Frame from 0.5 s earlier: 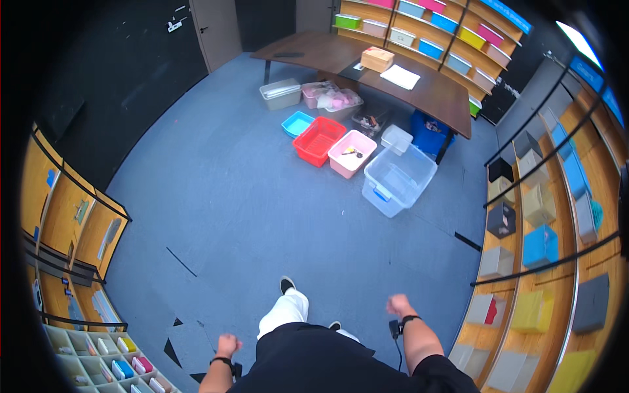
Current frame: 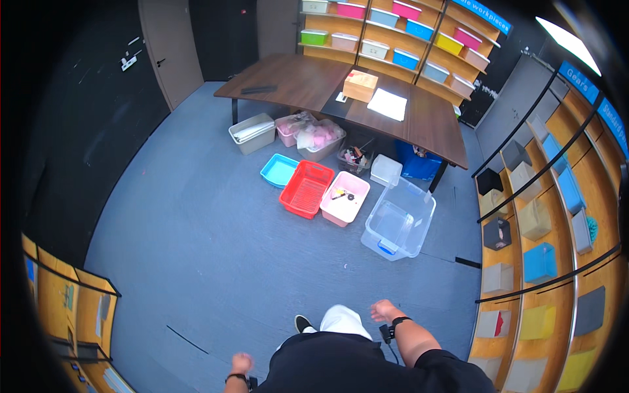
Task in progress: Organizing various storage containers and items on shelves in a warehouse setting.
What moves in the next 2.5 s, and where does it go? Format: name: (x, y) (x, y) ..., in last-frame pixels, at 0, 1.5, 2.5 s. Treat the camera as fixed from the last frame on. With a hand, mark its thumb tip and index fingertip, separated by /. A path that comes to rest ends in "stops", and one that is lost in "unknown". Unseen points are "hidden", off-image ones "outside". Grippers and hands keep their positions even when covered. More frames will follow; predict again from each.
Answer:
wooden box with red label: (360, 85) (360, 85) (371, 78)
left hand: (250, 361)/(252, 361) (189, 180)/(191, 180) (363, 118)/(372, 109)
right hand: (373, 308)/(372, 309) (309, 248)/(307, 252) (234, 244)/(232, 243)

